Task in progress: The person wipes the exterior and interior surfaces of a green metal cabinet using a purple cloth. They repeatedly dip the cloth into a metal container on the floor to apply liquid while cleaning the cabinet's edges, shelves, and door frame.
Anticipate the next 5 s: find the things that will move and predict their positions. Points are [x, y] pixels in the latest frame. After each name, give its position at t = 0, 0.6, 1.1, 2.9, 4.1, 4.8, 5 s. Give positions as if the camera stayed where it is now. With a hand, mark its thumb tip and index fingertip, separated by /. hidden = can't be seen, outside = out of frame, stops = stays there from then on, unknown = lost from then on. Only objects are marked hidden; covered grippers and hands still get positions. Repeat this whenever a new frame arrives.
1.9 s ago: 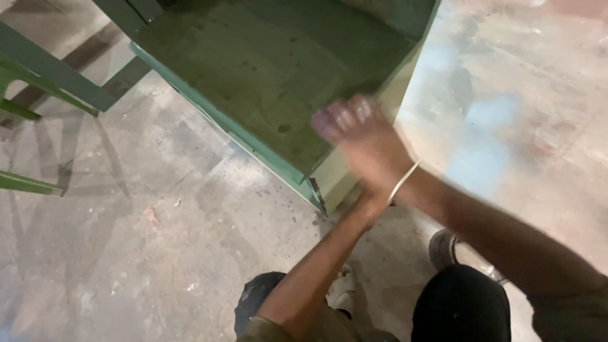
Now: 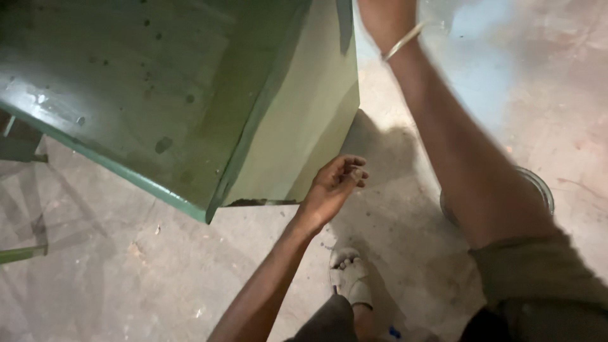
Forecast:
purple cloth: hidden [514, 193] [518, 213] [352, 30] [344, 153] [377, 94] [363, 112]
left hand: [359, 172]/[363, 166] [394, 196]/[399, 194] [433, 196]/[437, 195] [368, 142]/[374, 138] [356, 155]/[362, 152] [348, 169]/[354, 165] [347, 168]/[352, 164]

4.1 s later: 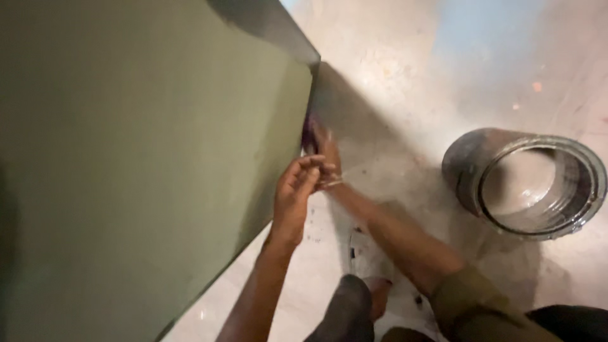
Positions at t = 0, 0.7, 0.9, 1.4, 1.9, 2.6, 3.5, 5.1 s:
purple cloth: [309, 133] [336, 44] [322, 73] [311, 115] [320, 203] [505, 172] [393, 220] [303, 138]
left hand: [314, 167]/[322, 158] [307, 188]/[315, 178] [305, 190]/[311, 179] [287, 211]/[290, 196] [281, 226]/[285, 215] [396, 234]/[407, 224] [305, 255]/[309, 250] [302, 241]/[309, 234]
right hand: [316, 125]/[314, 103] [336, 47]/[338, 21] [327, 97]/[324, 65] [316, 137]/[326, 113] [317, 209]/[317, 191] [520, 187]/[518, 182] [402, 221]/[382, 208] [311, 147]/[314, 124]

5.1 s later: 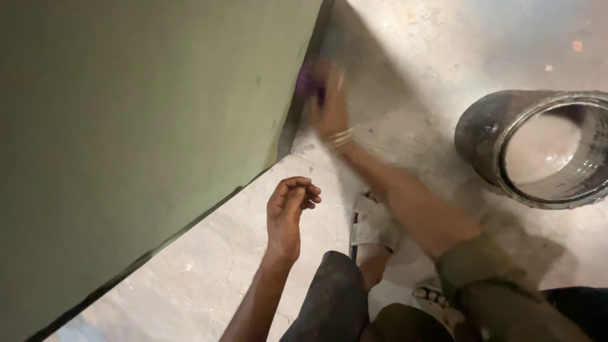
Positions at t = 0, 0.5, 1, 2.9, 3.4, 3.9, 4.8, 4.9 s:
purple cloth: [310, 83] [287, 149] [333, 27] hidden [223, 187] [199, 180] [339, 19] [328, 48]
left hand: [300, 193]/[308, 185] [286, 201]/[294, 193] [286, 208]/[290, 199] [286, 256]/[279, 245] [298, 291]/[273, 287] [323, 320]/[322, 315] [317, 223]/[312, 196] [321, 223]/[317, 195]
right hand: [318, 95]/[324, 66] [290, 155]/[296, 131] [320, 45]/[340, 19] [302, 4]/[304, 7] [250, 125]/[253, 117] [240, 130]/[242, 115] [340, 22]/[343, 9] [327, 66]/[330, 45]

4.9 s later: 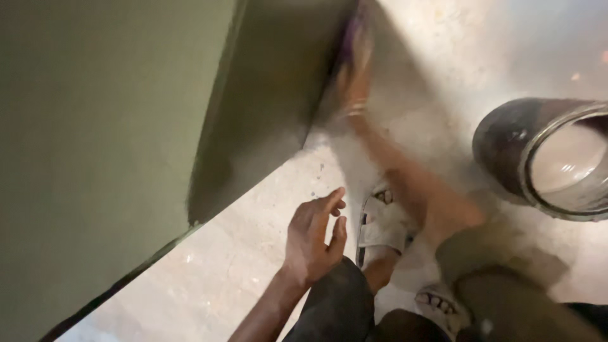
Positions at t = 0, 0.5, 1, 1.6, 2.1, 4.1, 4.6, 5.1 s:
purple cloth: [351, 40] [391, 134] [560, 140] outside [288, 254] [150, 235] [174, 210] [201, 205]
left hand: [341, 217]/[341, 188] [411, 222]/[420, 197] [470, 241]/[486, 220] [440, 226]/[445, 204] [246, 322]/[261, 308] outside outside outside
right hand: [349, 59]/[353, 37] [391, 134]/[383, 114] [578, 160]/[579, 150] outside [321, 294]/[298, 206] [172, 212]/[140, 188] [218, 167]/[218, 145] unknown

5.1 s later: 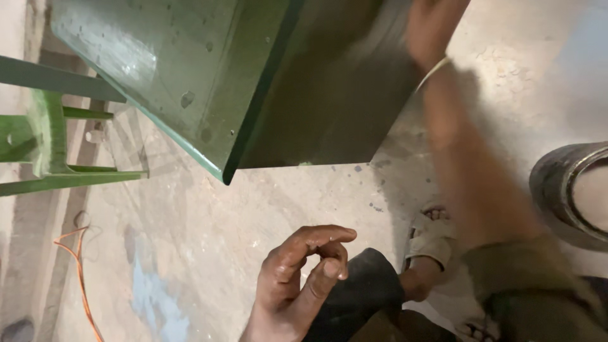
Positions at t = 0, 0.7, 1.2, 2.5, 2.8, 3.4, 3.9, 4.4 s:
purple cloth: [322, 139] [337, 143] [362, 159] [255, 140] [377, 133] [288, 19] [396, 45] [426, 69]
left hand: [341, 260]/[351, 237] [419, 334]/[431, 281] [410, 313]/[421, 253] [425, 325]/[439, 275] [423, 303]/[435, 271] [460, 304]/[457, 251] [450, 246]/[447, 175] [469, 262]/[456, 242]

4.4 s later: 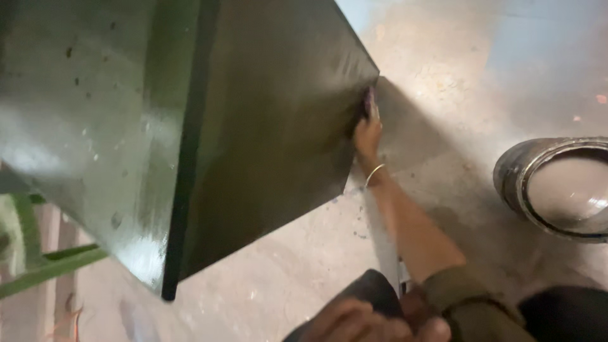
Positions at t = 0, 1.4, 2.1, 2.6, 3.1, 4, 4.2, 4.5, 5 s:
purple cloth: [369, 101] [345, 136] [169, 324] outside outside hidden hidden hidden [178, 233]
open metal can: [558, 188] [558, 188] [558, 188] [558, 188] [578, 185] [368, 253] [317, 269] [225, 283] [176, 243]
left hand: [425, 339]/[410, 315] outside outside [518, 146]/[495, 117] [546, 194]/[504, 154] [346, 244]/[337, 218] [295, 259]/[289, 232] [209, 278]/[204, 256] [161, 243]/[160, 228]
right hand: [366, 115]/[371, 83] [346, 157]/[346, 124] [226, 300]/[180, 312] outside outside [366, 263]/[360, 252] [331, 255]/[335, 250] [248, 253]/[253, 252] [170, 234]/[179, 226]

